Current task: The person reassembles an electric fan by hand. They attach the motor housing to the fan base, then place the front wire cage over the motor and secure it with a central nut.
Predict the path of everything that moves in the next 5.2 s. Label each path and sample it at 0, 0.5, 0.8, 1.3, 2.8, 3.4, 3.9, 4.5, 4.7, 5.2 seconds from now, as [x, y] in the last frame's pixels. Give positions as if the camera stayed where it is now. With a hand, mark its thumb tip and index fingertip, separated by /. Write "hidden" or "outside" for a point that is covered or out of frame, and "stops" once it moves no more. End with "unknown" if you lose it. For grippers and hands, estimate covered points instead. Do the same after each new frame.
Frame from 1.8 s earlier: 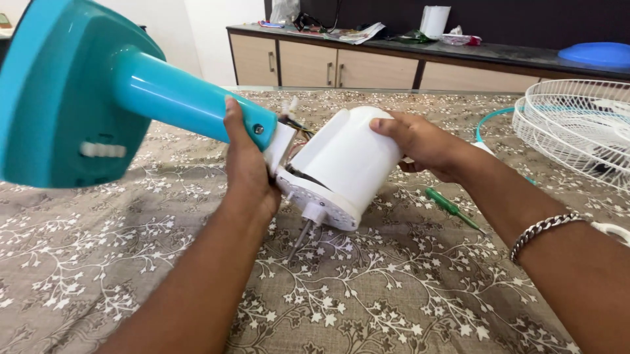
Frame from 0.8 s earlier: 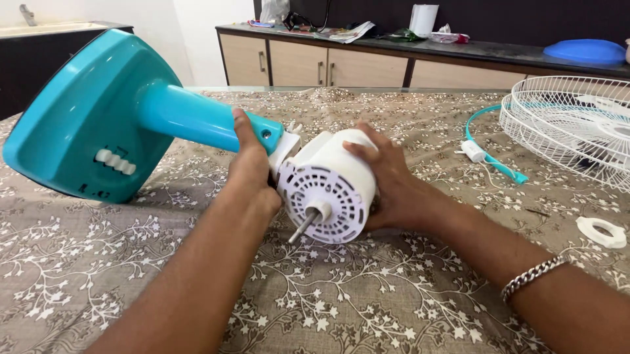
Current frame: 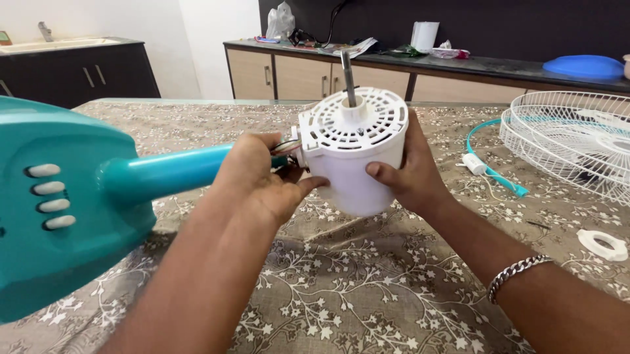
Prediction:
teal fan base with stand: [84, 197] [87, 187] [87, 187] [83, 189] [103, 169] [83, 160] [82, 168] [77, 220] [79, 220] [87, 211]
white motor housing: [356, 155] [354, 175] [354, 176] [352, 173] [353, 164] [342, 169] [346, 172] [355, 161] stops
left hand: [278, 138]/[297, 143] [288, 170]/[281, 191] [345, 160]/[303, 114] [329, 168]/[317, 124] [328, 155]/[309, 124] [316, 152]/[297, 130] [320, 166]/[299, 127] [349, 209]/[332, 102] [358, 211]/[332, 103] [360, 195]/[338, 99]
right hand: [370, 168]/[387, 104] [376, 173]/[384, 127] [374, 169]/[379, 133] [339, 204]/[397, 117] [343, 184]/[388, 116] [328, 189]/[373, 105] [336, 197]/[383, 116] [341, 201]/[390, 125] [345, 202]/[406, 114] [346, 191]/[383, 127]

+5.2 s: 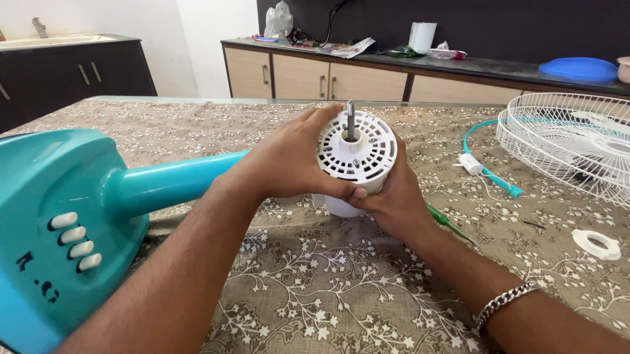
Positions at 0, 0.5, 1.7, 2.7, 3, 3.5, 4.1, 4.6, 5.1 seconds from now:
teal fan base with stand: [79, 216] [76, 210] [96, 207] [93, 202] [95, 190] [86, 185] [87, 186] [80, 186] [83, 196]
white wire fan cage with hub hole: [576, 136] [576, 136] [592, 138] [581, 66] [486, 6] [318, 90] [343, 122] [344, 136] [347, 141]
left hand: [355, 198]/[333, 102] [348, 190]/[333, 100] [357, 201]/[342, 103] [347, 198]/[317, 110] [338, 194]/[322, 112] [330, 175]/[299, 123] [321, 165]/[303, 117] [300, 168]/[295, 129] [160, 126]/[189, 122]
right hand: [341, 193]/[378, 130] [337, 205]/[377, 136] [599, 180]/[617, 172] [596, 141]/[598, 152] [568, 126]/[568, 131] [530, 227]/[526, 207] [553, 262]/[480, 144] [334, 98]/[339, 88] [333, 99]/[337, 93]

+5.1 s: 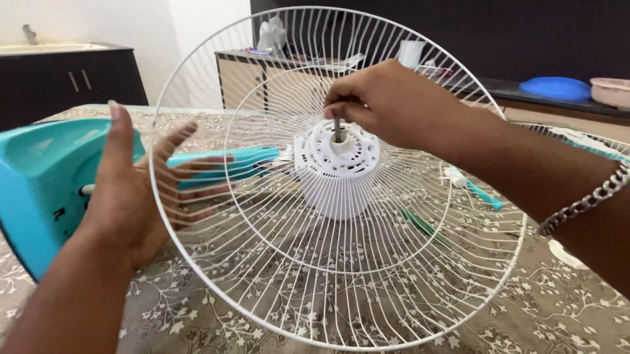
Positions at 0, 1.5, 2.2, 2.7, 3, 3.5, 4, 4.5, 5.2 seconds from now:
white motor housing: [339, 169] [340, 172] [347, 185] [347, 175] [348, 175] [348, 174] [352, 176] [357, 174] [351, 177]
white wire fan cage with hub hole: [340, 152] [340, 152] [349, 167] [348, 159] [347, 157] [347, 155] [351, 159] [356, 157] [350, 156]
white plastic ring nut: [566, 254] [566, 254] [566, 254] [566, 254] [566, 254] [566, 254] [566, 254] [568, 216] [358, 111]
left hand: [168, 135]/[193, 132] [229, 161]/[182, 116] [355, 159]/[352, 151] [347, 140]/[340, 133] [352, 142]/[343, 137] [354, 143]/[339, 142] [355, 140]/[346, 137] [356, 137]/[345, 138] [353, 138]/[329, 95]
right hand: [328, 114]/[332, 109] [329, 111]/[330, 101] [455, 95]/[495, 40] [445, 73]/[443, 69] [434, 64]/[437, 57] [506, 92]/[500, 107] [539, 230]/[546, 213] [556, 224]/[558, 208] [349, 136]/[349, 95]

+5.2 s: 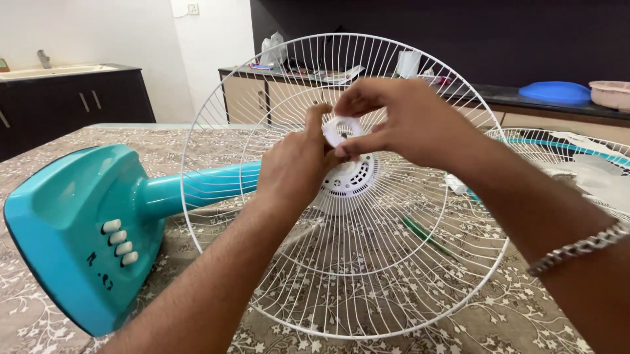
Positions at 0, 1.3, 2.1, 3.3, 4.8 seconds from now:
white plastic ring nut: [343, 132] [342, 157] [338, 151] [337, 153] [337, 157]
left hand: [347, 152]/[323, 112] [366, 173]/[338, 153] [360, 163]/[345, 122] [360, 165]/[349, 126] [362, 197]/[337, 125]
right hand: [341, 151]/[340, 112] [339, 138]/[339, 131] [468, 121]/[469, 118] [453, 113]/[462, 106] [453, 103]/[462, 81]

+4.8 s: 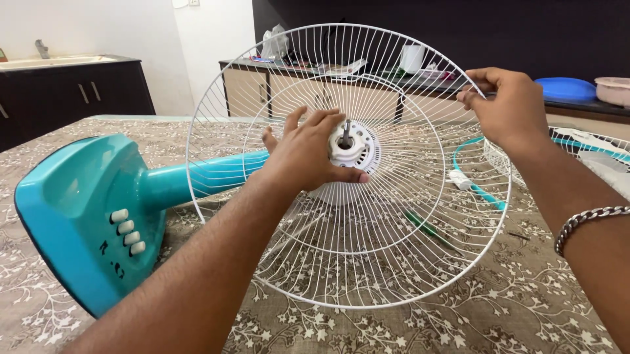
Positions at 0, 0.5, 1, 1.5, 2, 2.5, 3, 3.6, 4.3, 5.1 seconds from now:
left hand: [367, 189]/[342, 118] [359, 193]/[342, 117] [354, 198]/[334, 113] [355, 197]/[336, 114] [355, 199]/[336, 114] [355, 203]/[335, 116] stops
right hand: [459, 96]/[469, 74] [358, 160]/[361, 121] [342, 159]/[373, 138] [325, 157]/[353, 113] [344, 167]/[368, 126] [347, 164]/[360, 122] [338, 171]/[362, 148] [345, 167]/[370, 152] [333, 173]/[353, 139] [333, 175]/[344, 127]

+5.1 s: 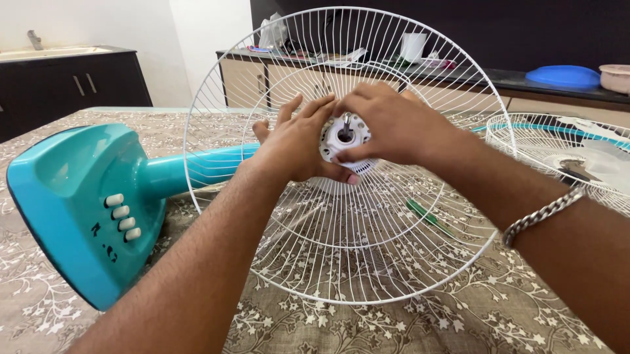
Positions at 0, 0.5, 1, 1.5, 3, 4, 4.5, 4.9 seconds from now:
right hand: [332, 163]/[343, 115] [321, 151]/[354, 123] [355, 160]/[356, 118] [333, 160]/[363, 138] [328, 150]/[374, 148] [330, 153]/[369, 148] [362, 153]/[359, 129] [343, 159]/[363, 129]

